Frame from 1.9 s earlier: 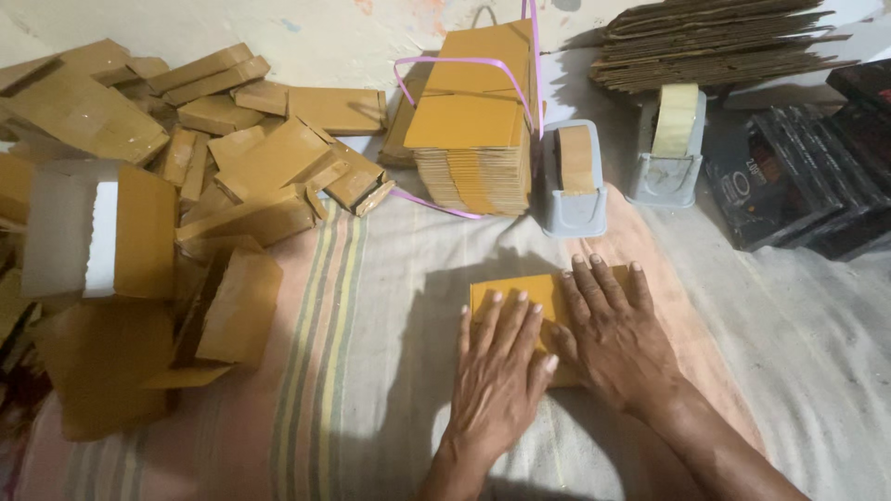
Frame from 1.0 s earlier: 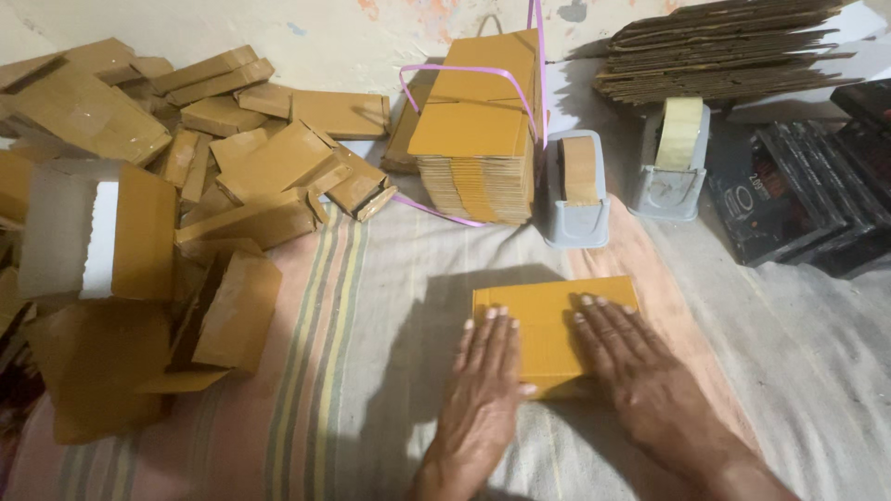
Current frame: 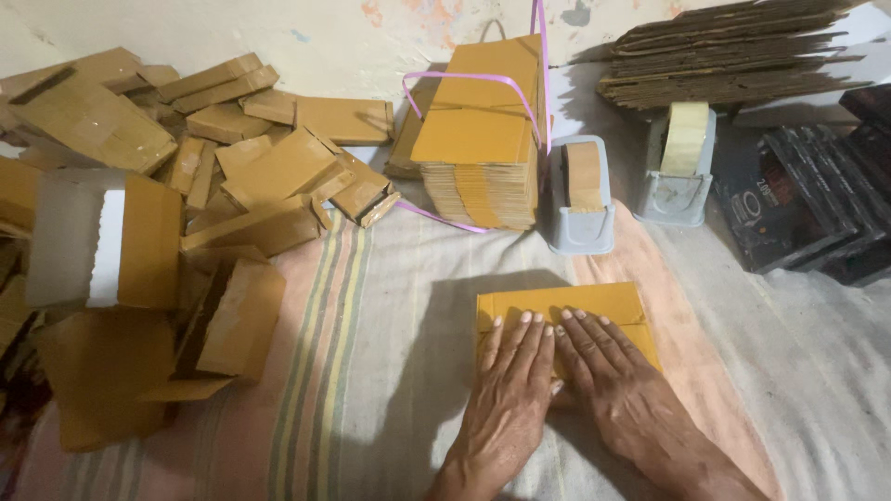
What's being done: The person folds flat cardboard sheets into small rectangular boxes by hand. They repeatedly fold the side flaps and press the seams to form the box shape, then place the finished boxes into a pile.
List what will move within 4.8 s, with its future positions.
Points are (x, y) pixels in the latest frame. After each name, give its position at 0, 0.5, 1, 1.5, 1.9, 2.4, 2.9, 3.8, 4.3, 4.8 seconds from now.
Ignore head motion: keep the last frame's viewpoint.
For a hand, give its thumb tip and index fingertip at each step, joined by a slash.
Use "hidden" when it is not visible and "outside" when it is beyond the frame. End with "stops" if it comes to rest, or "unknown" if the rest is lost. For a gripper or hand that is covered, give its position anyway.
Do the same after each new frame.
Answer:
small yellow-brown cardboard box: (564, 342) (560, 342) (561, 346) (566, 347) (562, 348) (565, 350) (564, 321) (558, 316) stops
left hand: (553, 383)/(541, 330) (537, 382)/(521, 328) (517, 374)/(491, 330) (532, 399)/(519, 300) (510, 371)/(499, 300) (472, 302)/(492, 338) (490, 292)/(479, 282) (505, 292)/(510, 263) (488, 305)/(501, 275) (511, 290)/(500, 262)
right hand: (587, 385)/(562, 328) (608, 383)/(581, 325) (596, 376)/(601, 315) (578, 398)/(568, 294) (629, 369)/(607, 291) (603, 349)/(639, 308) (651, 305)/(625, 287) (605, 276)/(597, 266) (611, 314)/(594, 285) (579, 321)/(597, 271)

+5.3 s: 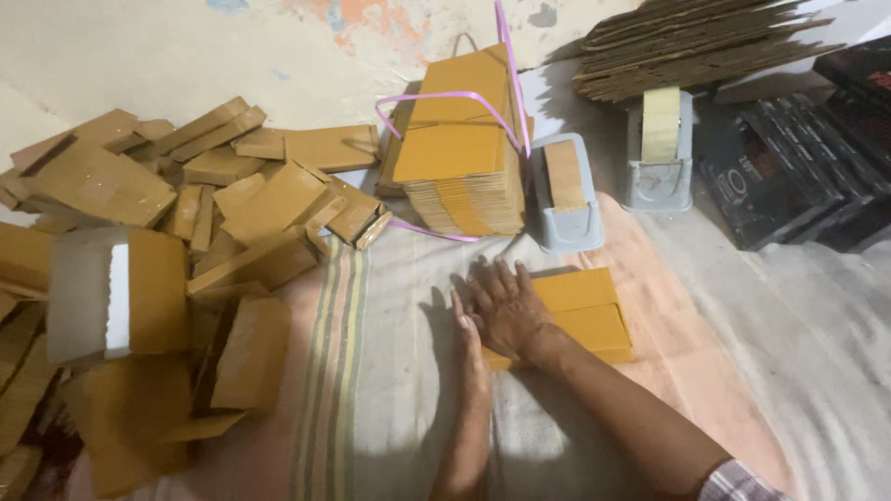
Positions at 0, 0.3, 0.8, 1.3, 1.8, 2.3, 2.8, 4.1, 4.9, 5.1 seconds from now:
small yellow-brown cardboard box: (553, 319) (553, 319) (558, 353) (559, 349) (566, 352) (562, 352) (557, 354) (566, 355) (558, 350) (558, 352)
left hand: (463, 309)/(452, 280) (494, 317)/(471, 286) (509, 326)/(493, 314) (553, 327)/(529, 292) (510, 340)/(488, 316) (503, 311)/(484, 298) (566, 310)/(558, 269) (524, 332)/(512, 299) (558, 413)/(533, 325) (545, 410)/(535, 331)
right hand: (473, 325)/(468, 279) (514, 293)/(527, 262) (573, 314)/(607, 300) (586, 310)/(600, 288) (574, 296)/(580, 279) (529, 327)/(540, 292) (595, 335)/(619, 277) (588, 335)/(600, 286) (560, 408)/(550, 315) (568, 405)/(555, 326)

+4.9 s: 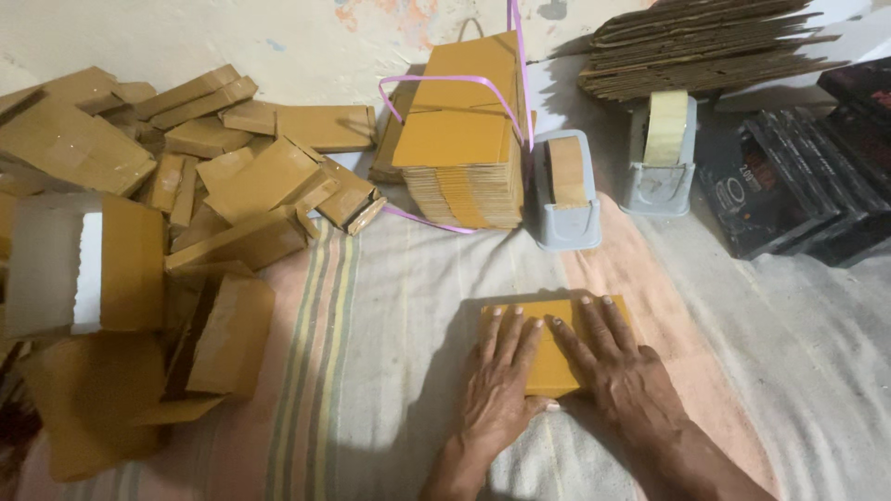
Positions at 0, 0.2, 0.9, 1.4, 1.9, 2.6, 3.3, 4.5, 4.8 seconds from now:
left hand: (553, 409)/(534, 320) (540, 406)/(535, 326) (542, 386)/(517, 329) (538, 322)/(530, 312) (530, 306)/(523, 303) (532, 304)/(525, 308) (542, 352)/(535, 312) (547, 408)/(531, 321) (528, 386)/(494, 323)
right hand: (558, 404)/(553, 311) (566, 402)/(558, 323) (575, 394)/(572, 329) (552, 337)/(546, 308) (558, 321)/(562, 307) (544, 317)/(557, 318) (542, 341)/(553, 286) (544, 408)/(543, 325) (569, 391)/(582, 311)

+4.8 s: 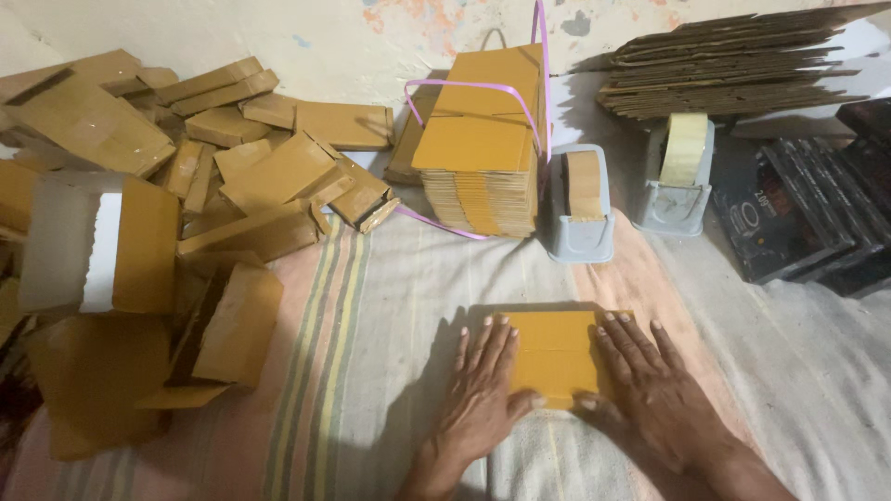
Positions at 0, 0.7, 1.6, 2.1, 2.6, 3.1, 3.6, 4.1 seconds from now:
left hand: (539, 395)/(508, 331) (538, 332)/(507, 302) (524, 333)/(472, 301) (526, 356)/(493, 321) (515, 347)/(494, 314) (492, 334)/(482, 318) stops
right hand: (581, 402)/(598, 324) (543, 353)/(541, 283) (576, 356)/(596, 295) (615, 361)/(679, 326) (586, 354)/(607, 298) (532, 347)/(538, 299) (542, 336)/(564, 288) (561, 326)/(575, 288)

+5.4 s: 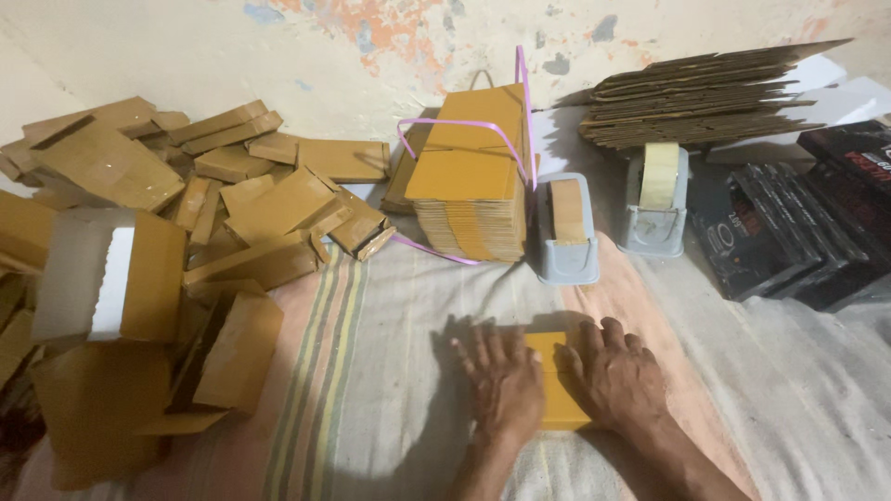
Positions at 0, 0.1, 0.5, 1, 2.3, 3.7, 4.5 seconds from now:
left hand: (535, 351)/(512, 325) (558, 354)/(530, 322) (514, 347)/(506, 327) (563, 350)/(530, 321) (540, 419)/(516, 347) (477, 346)/(490, 351) (473, 356)/(469, 346)
right hand: (569, 354)/(591, 329) (566, 356)/(589, 327) (576, 349)/(593, 322) (573, 355)/(589, 324) (575, 370)/(578, 332) (586, 388)/(608, 295) (585, 343)/(595, 330)

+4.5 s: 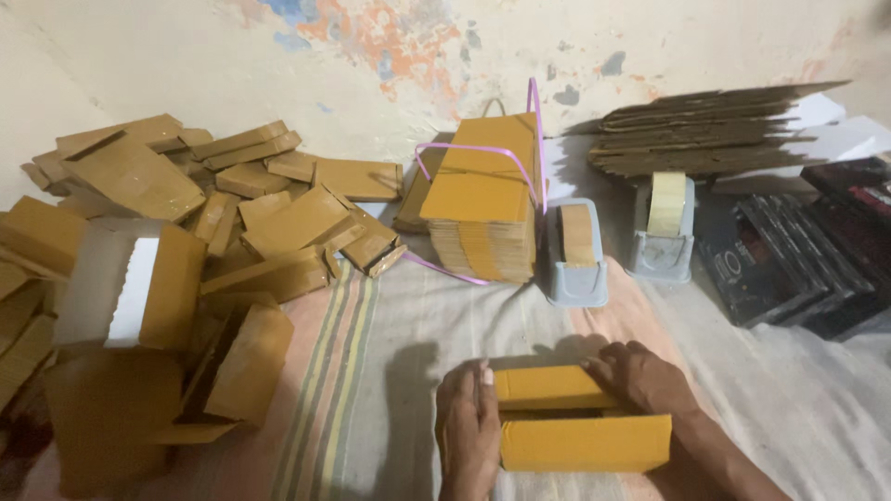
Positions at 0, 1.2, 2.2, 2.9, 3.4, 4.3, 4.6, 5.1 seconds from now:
left hand: (485, 377)/(480, 368) (565, 387)/(538, 357) (547, 374)/(538, 370) (543, 365)/(530, 377) (559, 394)/(540, 352) (562, 409)/(539, 368) (535, 403)/(513, 369) (508, 390)/(489, 374)
right hand: (594, 369)/(604, 357) (553, 412)/(555, 354) (563, 375)/(569, 370) (558, 374)/(586, 373) (575, 394)/(584, 344) (554, 422)/(556, 350) (606, 405)/(613, 352) (625, 402)/(627, 374)

